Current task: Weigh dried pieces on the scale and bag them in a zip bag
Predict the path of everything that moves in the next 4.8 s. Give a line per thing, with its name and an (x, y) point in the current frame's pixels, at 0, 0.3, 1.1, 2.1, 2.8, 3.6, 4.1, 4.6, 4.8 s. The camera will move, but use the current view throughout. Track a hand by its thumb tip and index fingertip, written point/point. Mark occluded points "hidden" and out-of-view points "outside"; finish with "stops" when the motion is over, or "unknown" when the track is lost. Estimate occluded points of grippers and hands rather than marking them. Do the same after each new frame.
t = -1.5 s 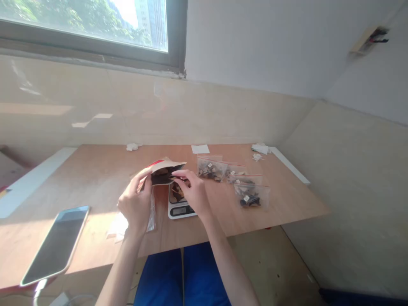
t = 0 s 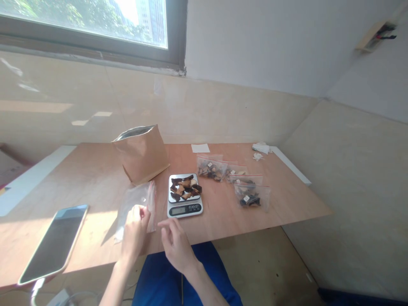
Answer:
clear zip bag with red seal: (136, 208) (139, 204) (143, 216) (152, 209) (155, 207) (163, 201) (152, 200) stops
handful of tan and dark dried pieces: (189, 190) (189, 190) (189, 190) (189, 190) (190, 188) (168, 185) (157, 204) stops
handful of dark dried pieces: (180, 184) (180, 184) (180, 184) (180, 184) (180, 184) (180, 184) (175, 184) (178, 182) (180, 175)
left hand: (146, 213)/(149, 215) (156, 220)/(157, 219) (118, 228)/(120, 238) (141, 210)/(140, 218) (145, 200)/(148, 194) (158, 199)/(160, 190) (142, 200)/(146, 193) (142, 200)/(145, 192) (147, 199)/(149, 191)
right hand: (165, 230)/(158, 226) (153, 210)/(149, 213) (168, 212)/(162, 220) (197, 198)/(194, 195) (191, 191)/(195, 180) (161, 182)/(161, 178) (167, 194)/(167, 181) (174, 182)/(171, 183) (174, 172)/(171, 173)

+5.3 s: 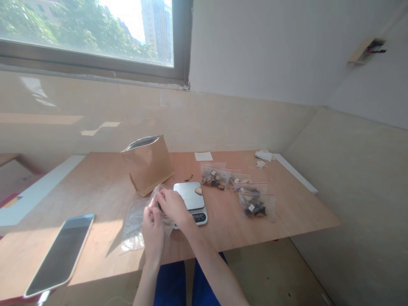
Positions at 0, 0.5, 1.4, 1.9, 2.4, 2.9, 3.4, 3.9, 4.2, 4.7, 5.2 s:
clear zip bag with red seal: (162, 213) (159, 207) (164, 208) (167, 210) (181, 216) (186, 229) stops
handful of tan and dark dried pieces: (161, 211) (160, 208) (165, 210) (167, 209) (181, 220) (193, 229) (194, 232) (192, 231) (197, 231) (193, 232) (193, 234)
handful of dark dried pieces: (160, 201) (162, 200) (167, 201) (169, 202) (177, 221) (182, 236) (183, 239) (180, 238) (185, 240) (181, 239) (180, 240)
left hand: (156, 206)/(159, 213) (149, 208)/(152, 217) (153, 210)/(157, 213) (156, 209)/(154, 220) (160, 214)/(155, 209) (161, 215)/(164, 215) (154, 216)/(160, 216) (153, 216)/(160, 218) (167, 219)/(166, 224) (160, 219)/(162, 224) (167, 221)/(165, 221)
right hand: (158, 192)/(156, 201) (197, 190)/(192, 187) unknown

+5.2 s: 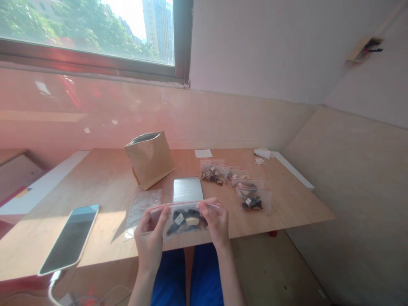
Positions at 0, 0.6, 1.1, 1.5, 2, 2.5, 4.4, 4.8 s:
brown paper pouch: (150, 160) (150, 160) (150, 160) (150, 160) (150, 160) (150, 160) (163, 186) (162, 177)
clear zip bag with red seal: (185, 219) (185, 220) (184, 220) (182, 219) (182, 221) (224, 189) stops
handful of tan and dark dried pieces: (192, 221) (193, 221) (191, 222) (207, 208) (219, 197) (227, 190) stops
handful of dark dried pieces: (180, 218) (180, 220) (180, 222) (182, 221) (182, 221) (219, 191) stops
left hand: (168, 209)/(166, 209) (173, 212)/(172, 209) (178, 211)/(180, 214) (179, 212)/(182, 212) (178, 206)/(178, 214) (161, 200)/(169, 205) (158, 210)/(163, 201) (149, 188)/(153, 180)
right hand: (200, 202)/(198, 207) (196, 204)/(195, 208) (190, 208)/(187, 211) (187, 207)/(186, 210) (192, 203)/(184, 208) (236, 172)/(238, 174) unknown

